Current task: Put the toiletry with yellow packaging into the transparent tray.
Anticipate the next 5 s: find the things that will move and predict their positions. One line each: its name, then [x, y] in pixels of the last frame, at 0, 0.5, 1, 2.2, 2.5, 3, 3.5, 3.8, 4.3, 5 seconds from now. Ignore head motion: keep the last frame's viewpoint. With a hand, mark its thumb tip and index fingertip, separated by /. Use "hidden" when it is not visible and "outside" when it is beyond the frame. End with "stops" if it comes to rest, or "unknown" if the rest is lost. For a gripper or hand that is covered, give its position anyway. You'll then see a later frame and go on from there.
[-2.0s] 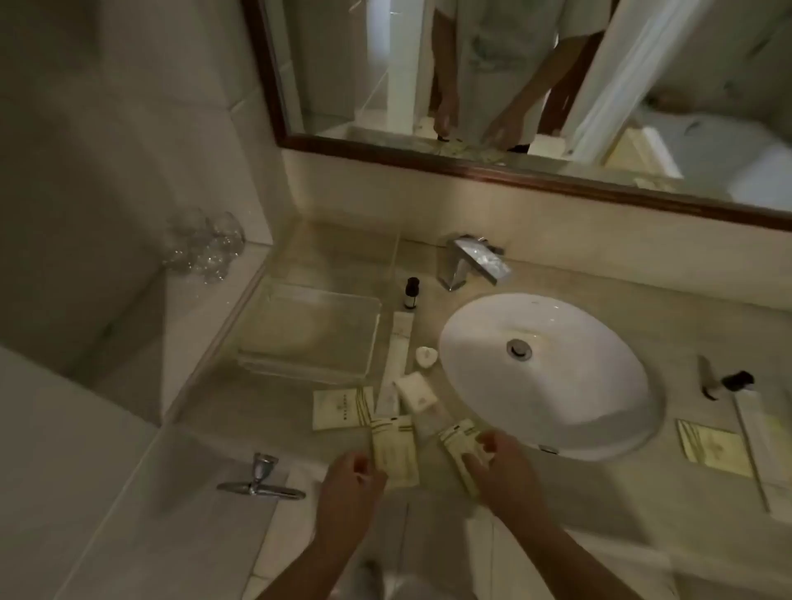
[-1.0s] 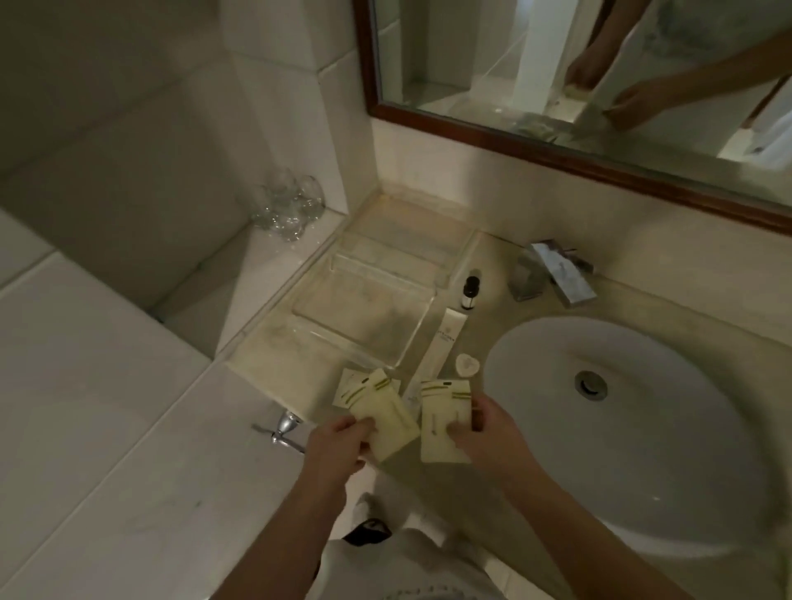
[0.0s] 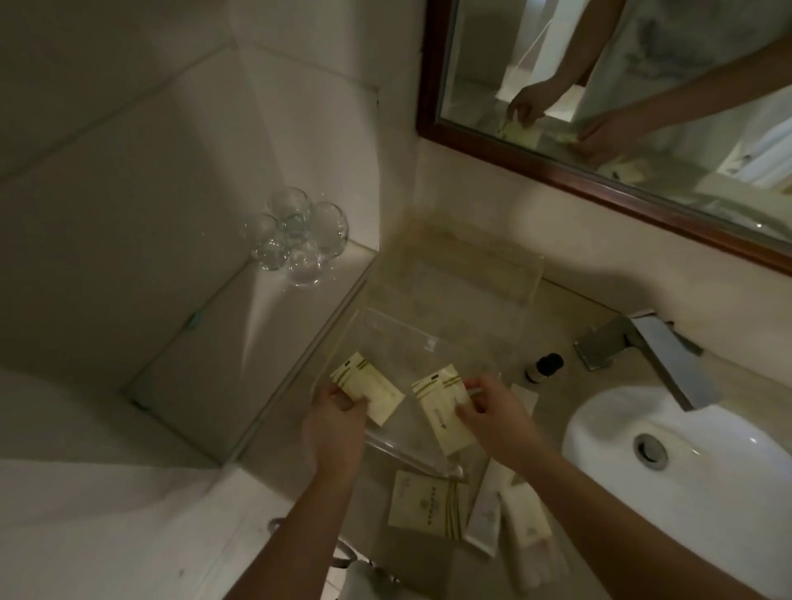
yellow toiletry sachet: [447, 408] [438, 425] [422, 414] [428, 422] stops
yellow toiletry sachet: [428, 505] [428, 505] [428, 505] [434, 514] [424, 511] [419, 434] [414, 359] [406, 348] [396, 368] [389, 362]
left hand: [368, 400]/[352, 396] [357, 411]/[378, 395] [387, 425]/[395, 394] [422, 523]/[399, 497] [393, 522]/[396, 519] [366, 431]/[378, 417] [380, 339]/[380, 328] [374, 325]/[372, 312] [403, 350]/[408, 337] [343, 341]/[343, 345]
right hand: [458, 402]/[457, 387] [450, 403]/[439, 391] [423, 423]/[426, 391] [476, 505]/[477, 493] [472, 502]/[472, 512] [449, 441]/[447, 422] [435, 359]/[433, 354] [427, 348]/[425, 343] [412, 339]/[411, 336] [407, 358]/[409, 357]

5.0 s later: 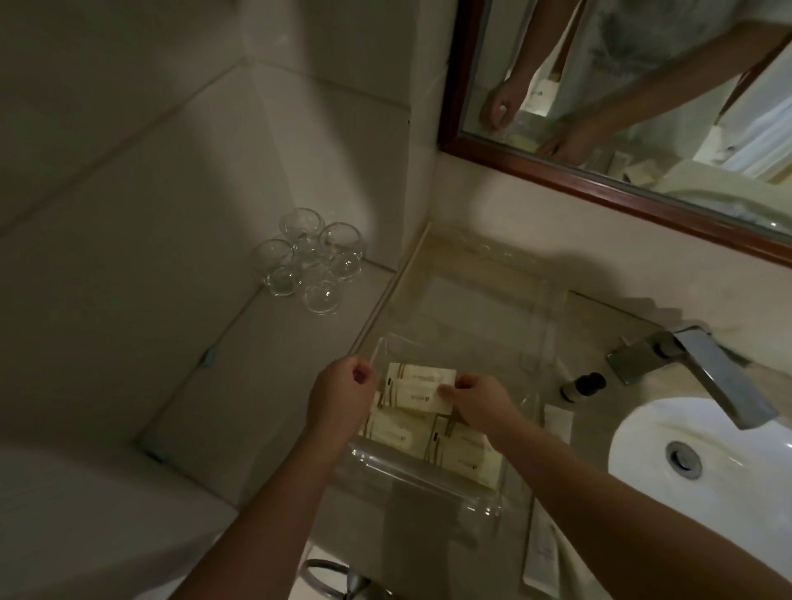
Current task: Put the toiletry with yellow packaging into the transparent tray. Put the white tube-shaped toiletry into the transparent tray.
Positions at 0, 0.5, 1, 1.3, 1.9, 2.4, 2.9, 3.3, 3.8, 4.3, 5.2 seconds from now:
yellow toiletry sachet: [418, 388] [411, 379] [405, 380] stops
long white toiletry packet: [547, 505] [547, 505] [547, 505] [547, 505] [547, 505] [566, 485] [563, 477] [564, 473] [561, 493] [515, 481] [425, 456]
left hand: [373, 373]/[374, 377] [399, 415]/[405, 382] [403, 420]/[407, 389] [464, 429]/[465, 408] [562, 550]/[555, 539] [588, 556]/[568, 514] [599, 559]/[588, 517] [562, 511]/[558, 486] [561, 522]/[546, 499] [560, 513]/[529, 493] [410, 467]/[412, 430]
right hand: [441, 385]/[441, 383] [428, 380]/[445, 401] [430, 388]/[435, 373] [539, 404]/[544, 405] [596, 554]/[615, 550] [606, 574]/[611, 552] [604, 566]/[608, 523] [600, 576]/[608, 532] [603, 575]/[611, 536] [571, 533]/[568, 504] [462, 464]/[462, 456]

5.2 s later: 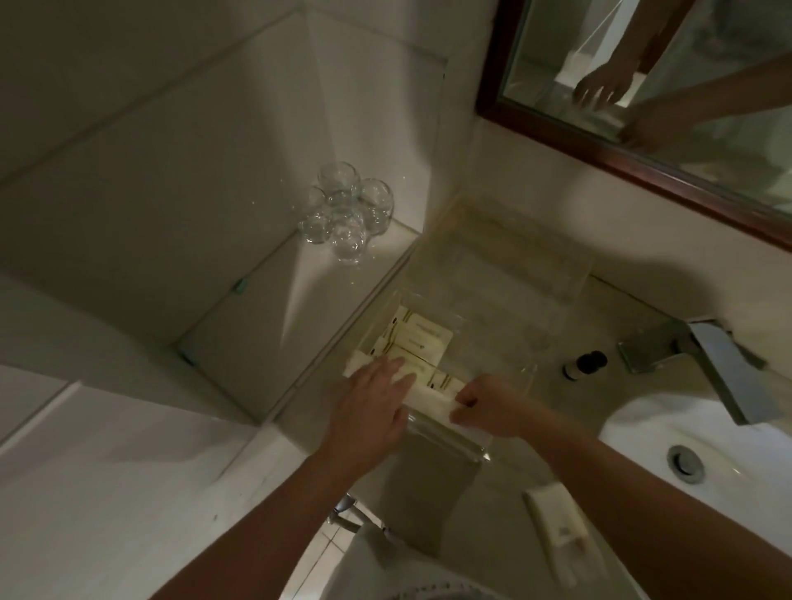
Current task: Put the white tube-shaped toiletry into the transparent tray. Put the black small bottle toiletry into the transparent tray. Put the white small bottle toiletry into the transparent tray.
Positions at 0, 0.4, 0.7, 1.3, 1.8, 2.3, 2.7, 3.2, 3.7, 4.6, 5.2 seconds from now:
small black bottle: [584, 365] [584, 365] [584, 365] [584, 365] [587, 370] [430, 341] [402, 339] [404, 344] [396, 341] stops
small round white toiletry: [574, 459] [574, 459] [574, 459] [574, 459] [574, 459] [574, 459] [574, 459] [574, 459] [574, 459] [517, 381] [398, 314]
translucent packet with white contents: [564, 529] [564, 529] [564, 529] [564, 529] [564, 529] [564, 529] [564, 529] [564, 529] [564, 529] [527, 491] [384, 376]
left hand: [402, 404]/[410, 374] [412, 413]/[415, 374] [412, 416]/[413, 375] [459, 417]/[453, 380] [453, 417]/[449, 380] [401, 330]/[399, 312] [391, 333]/[397, 323] [392, 332]/[391, 322] [561, 468]/[561, 450] [513, 475]/[502, 455] [368, 370]/[362, 354]
right hand: [452, 413]/[454, 408] [458, 415]/[456, 405] [456, 408]/[457, 401] [563, 392]/[583, 391] [575, 374]/[587, 364] [428, 349]/[430, 332] [389, 343]/[405, 333] [418, 351]/[428, 326] [609, 477]/[614, 457] [515, 395]/[513, 363] [402, 325]/[399, 307]

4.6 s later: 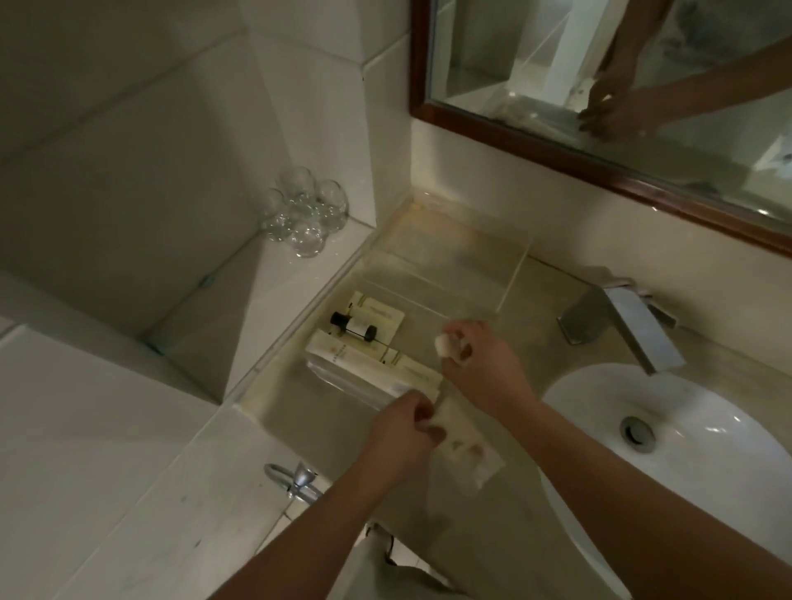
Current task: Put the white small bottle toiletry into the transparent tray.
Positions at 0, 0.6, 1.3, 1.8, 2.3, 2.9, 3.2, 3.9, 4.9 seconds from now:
small round white toiletry: [448, 346] [343, 295] [340, 300] [329, 328] [328, 327] [415, 329] [427, 360] [431, 371] [430, 370]
translucent packet with white contents: [460, 445] [329, 349] [305, 347] [297, 354] [304, 353] [354, 345] [379, 339] [378, 345] [343, 344]
left hand: [444, 429]/[435, 413] [315, 346]/[309, 331] [289, 341]/[290, 340] [283, 345]/[283, 350] [288, 347]/[289, 350] [337, 334]/[340, 334] [362, 329]/[367, 321] [360, 334]/[364, 328] [320, 341]/[311, 332]
right hand: [443, 356]/[442, 329] [351, 307]/[348, 291] [343, 316]/[340, 300] [337, 339]/[320, 318] [337, 340]/[319, 320] [408, 345]/[411, 322] [433, 371]/[416, 350] [434, 381]/[420, 362] [364, 345]/[373, 337]

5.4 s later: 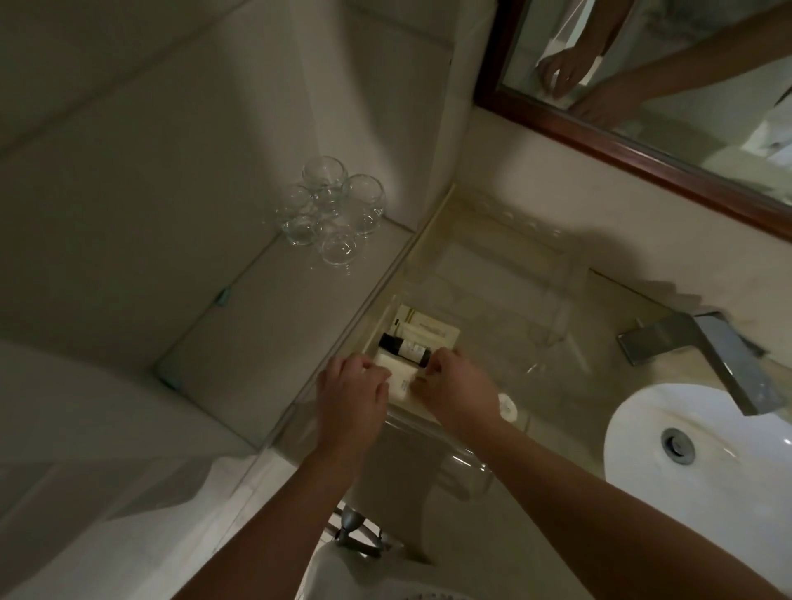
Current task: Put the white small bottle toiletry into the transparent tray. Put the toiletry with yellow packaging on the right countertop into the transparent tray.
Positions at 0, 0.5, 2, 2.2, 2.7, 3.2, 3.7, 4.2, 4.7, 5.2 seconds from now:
translucent packet with white contents: [398, 380] [415, 383] [433, 339] [430, 320] [424, 322] [443, 334] [426, 328] stops
left hand: [380, 382]/[385, 373] [395, 394]/[397, 379] [414, 338]/[412, 332] [414, 312]/[413, 303] [410, 309]/[404, 299] [422, 322]/[426, 309] outside/[788, 571] outside outside outside
right hand: [418, 376]/[429, 371] [460, 405]/[472, 391] [459, 326]/[465, 315] [449, 323]/[453, 309] [440, 315]/[458, 311] [470, 338]/[473, 315] outside outside outside outside

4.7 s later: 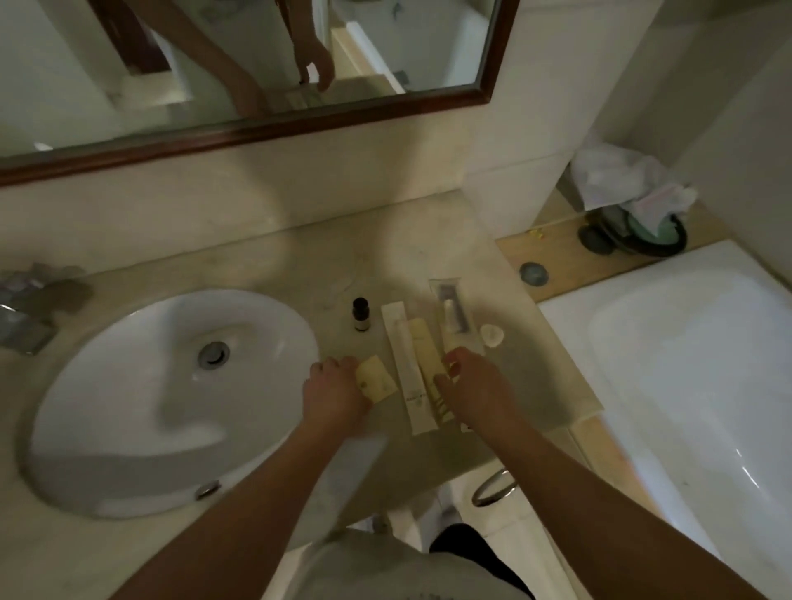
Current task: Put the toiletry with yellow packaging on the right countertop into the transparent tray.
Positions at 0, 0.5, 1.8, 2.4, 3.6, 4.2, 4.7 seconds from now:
yellow toiletry sachet: [372, 380] [365, 378] outside outside outside outside outside
long white toiletry packet: [407, 367] [407, 367] [86, 504] outside outside outside outside
left hand: [363, 393]/[351, 371] [363, 385]/[362, 386] outside outside outside outside outside
right hand: [436, 374]/[445, 361] [460, 343]/[474, 335] [32, 584]/[64, 580] outside outside outside outside

